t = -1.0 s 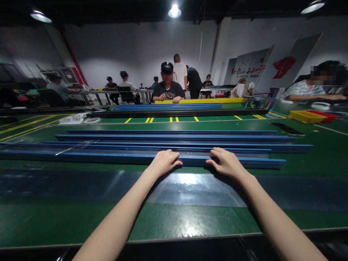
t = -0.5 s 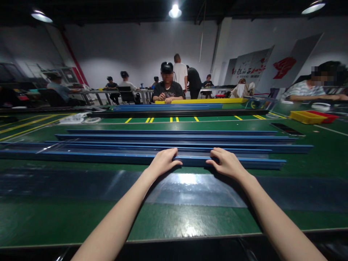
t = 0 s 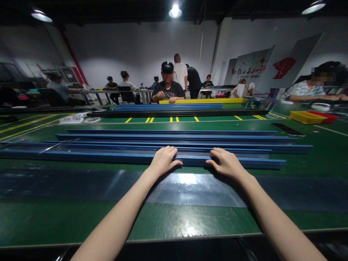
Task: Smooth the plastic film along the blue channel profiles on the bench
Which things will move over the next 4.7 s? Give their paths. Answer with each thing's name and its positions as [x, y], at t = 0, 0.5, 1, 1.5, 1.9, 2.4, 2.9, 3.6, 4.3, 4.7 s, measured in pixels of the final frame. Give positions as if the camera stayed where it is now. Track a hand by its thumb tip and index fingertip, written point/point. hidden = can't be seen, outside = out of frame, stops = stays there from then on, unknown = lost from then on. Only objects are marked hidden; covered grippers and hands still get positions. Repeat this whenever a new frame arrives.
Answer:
long blue channel profile with plastic film: [137, 157] [137, 157] [137, 158] [150, 158] [151, 158] [151, 158] [159, 158] [162, 158] stops
right hand: [208, 160]/[212, 161] [201, 162]/[204, 159] [201, 160]/[205, 161] [217, 160]/[223, 162] [214, 159]/[221, 162] [203, 161]/[209, 162] [213, 160]/[220, 162] [210, 161]/[214, 161] stops

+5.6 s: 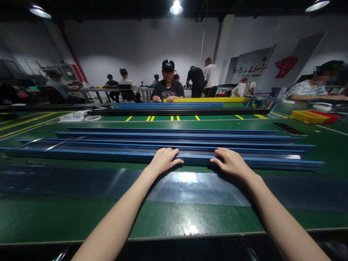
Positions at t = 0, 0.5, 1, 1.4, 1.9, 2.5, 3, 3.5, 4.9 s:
long blue channel profile with plastic film: [163, 157] [163, 157] [163, 157] [163, 157] [163, 156] [170, 158] [178, 158] [177, 158] [186, 158]
right hand: [211, 159]/[217, 161] [211, 159]/[216, 160] [211, 159]/[216, 160] [209, 160]/[212, 159] [199, 160]/[204, 159] [206, 158]/[212, 160] [216, 159]/[221, 161] [202, 162]/[207, 160] [211, 160]/[216, 160]

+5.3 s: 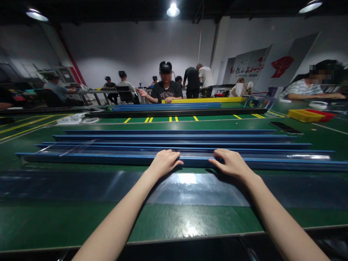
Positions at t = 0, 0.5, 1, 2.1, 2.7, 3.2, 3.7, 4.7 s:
long blue channel profile with plastic film: [185, 159] [185, 159] [185, 160] [186, 159] [186, 159] [186, 159] [186, 159] [198, 159]
right hand: [210, 160]/[216, 161] [210, 159]/[215, 161] [211, 159]/[215, 162] [211, 159]/[214, 162] [210, 161]/[215, 162] [210, 161]/[214, 162] [201, 162]/[205, 161] [207, 160]/[212, 160]

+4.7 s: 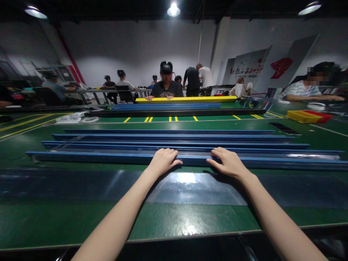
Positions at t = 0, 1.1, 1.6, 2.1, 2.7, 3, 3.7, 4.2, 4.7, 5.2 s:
long blue channel profile with plastic film: [198, 159] [215, 160] stops

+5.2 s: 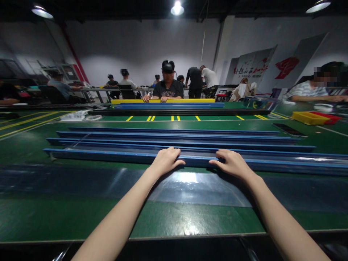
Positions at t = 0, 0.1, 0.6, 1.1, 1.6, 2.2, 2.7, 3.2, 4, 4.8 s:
long blue channel profile with plastic film: [219, 161] [219, 161] [219, 161] [220, 160] [218, 161] [219, 160] [230, 160] [231, 161] [248, 161] [249, 162]
right hand: [211, 161]/[219, 163] [211, 161]/[219, 163] [211, 161]/[219, 164] [211, 161]/[219, 163] [211, 161]/[219, 163] [211, 160]/[218, 163] [221, 160]/[230, 163] [203, 161]/[209, 161] [219, 160]/[223, 161] [208, 161]/[213, 161]

